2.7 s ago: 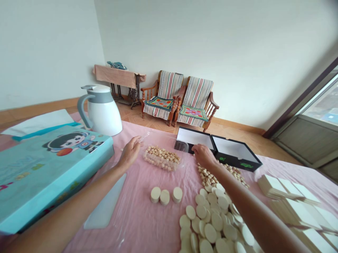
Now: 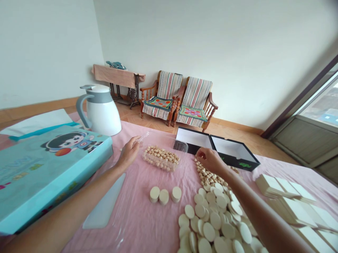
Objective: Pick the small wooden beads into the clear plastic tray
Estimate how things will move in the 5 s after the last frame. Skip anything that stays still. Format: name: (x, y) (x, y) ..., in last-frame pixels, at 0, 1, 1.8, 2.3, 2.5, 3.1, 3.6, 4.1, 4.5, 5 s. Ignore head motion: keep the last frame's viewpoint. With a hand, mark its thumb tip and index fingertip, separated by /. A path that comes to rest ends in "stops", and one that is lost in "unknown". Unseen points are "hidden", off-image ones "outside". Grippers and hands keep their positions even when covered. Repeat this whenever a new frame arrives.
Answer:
right hand: (199, 158)/(198, 158) (193, 150)/(190, 148) (198, 159)/(196, 160) (189, 145)/(187, 145) (198, 152)/(195, 153) (196, 150)/(193, 150) (193, 146)/(190, 146) (199, 156)/(198, 158) (197, 159)/(194, 157) (190, 149)/(188, 148)

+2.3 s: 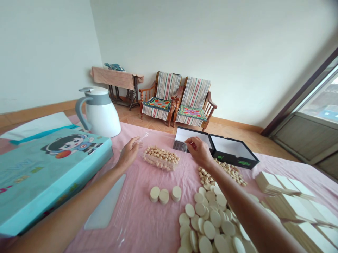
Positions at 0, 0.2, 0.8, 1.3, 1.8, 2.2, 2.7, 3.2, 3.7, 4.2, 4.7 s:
small wooden bead: hidden hidden hidden hidden hidden hidden (187, 144) (174, 145) hidden hidden hidden
right hand: (188, 145)/(186, 144) (197, 151)/(194, 153) (195, 149)/(192, 149) (192, 145)/(189, 145) (198, 155)/(197, 157) (196, 158)/(194, 156) (189, 148)/(187, 147) (178, 146)/(173, 144) (206, 169)/(202, 169) (192, 153)/(190, 153) (194, 153)/(192, 155)

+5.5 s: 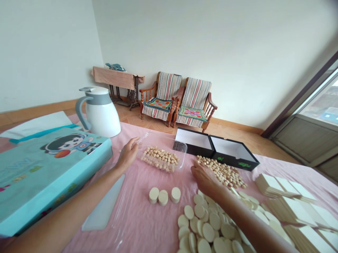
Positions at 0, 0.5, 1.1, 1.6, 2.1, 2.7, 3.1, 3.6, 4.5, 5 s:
left hand: (137, 143)/(140, 138) (138, 143)/(140, 138) (137, 143)/(139, 138) (138, 143)/(140, 138) (138, 143)/(139, 138) (142, 144)/(139, 132) (174, 168)/(178, 165) (199, 184)/(202, 184) (179, 152)/(179, 151) (205, 184)/(206, 186)
right hand: (200, 177)/(195, 177) (186, 153)/(182, 151) (207, 179)/(203, 181) (211, 183)/(205, 181) (197, 163)/(194, 163) (211, 205)/(204, 207) (218, 221)/(210, 219) (223, 220)/(219, 226) stops

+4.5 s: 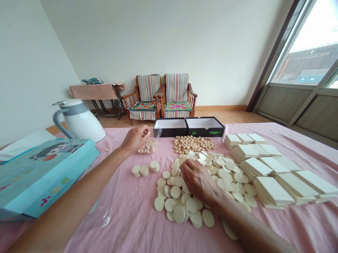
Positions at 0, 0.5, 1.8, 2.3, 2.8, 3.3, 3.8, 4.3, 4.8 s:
left hand: (148, 134)/(149, 133) (176, 153)/(177, 155) (175, 147)/(178, 148) (159, 136)/(162, 136) (173, 147)/(176, 148) (171, 144)/(173, 145) (159, 139)/(161, 138) (179, 147)/(182, 147) (176, 151)/(178, 151)
right hand: (184, 171)/(184, 176) (184, 171)/(184, 176) (184, 171)/(183, 176) (184, 172)/(183, 176) (183, 172)/(183, 177) (183, 172)/(183, 177) (183, 172)/(183, 178) (191, 165)/(189, 169) (190, 166)/(189, 171)

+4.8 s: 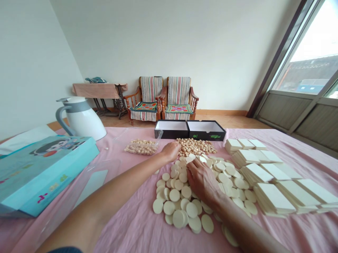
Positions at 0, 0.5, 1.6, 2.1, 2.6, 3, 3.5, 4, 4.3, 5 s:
left hand: (177, 153)/(179, 153) (174, 146)/(177, 146) (171, 144)/(173, 144) (168, 140)/(171, 141) (177, 146)/(179, 146) (174, 144)/(178, 144) (170, 139)/(171, 140) (175, 143)/(177, 144) (177, 145)/(178, 145) (157, 173)/(161, 173)

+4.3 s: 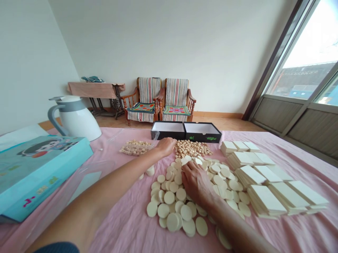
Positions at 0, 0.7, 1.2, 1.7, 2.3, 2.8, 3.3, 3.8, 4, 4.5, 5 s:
left hand: (173, 147)/(174, 147) (151, 175)/(156, 175) (147, 196)/(154, 197) (144, 196)/(151, 198) (142, 193)/(148, 193) (142, 193)/(149, 194) stops
right hand: (184, 172)/(184, 176) (185, 169)/(185, 176) (190, 156)/(188, 159) (179, 147)/(178, 146) (153, 131)/(153, 129) (172, 148)/(169, 149) (156, 134)/(154, 133) (173, 145)/(170, 146) (172, 148)/(170, 149) (153, 132)/(151, 129) (178, 146)/(177, 145)

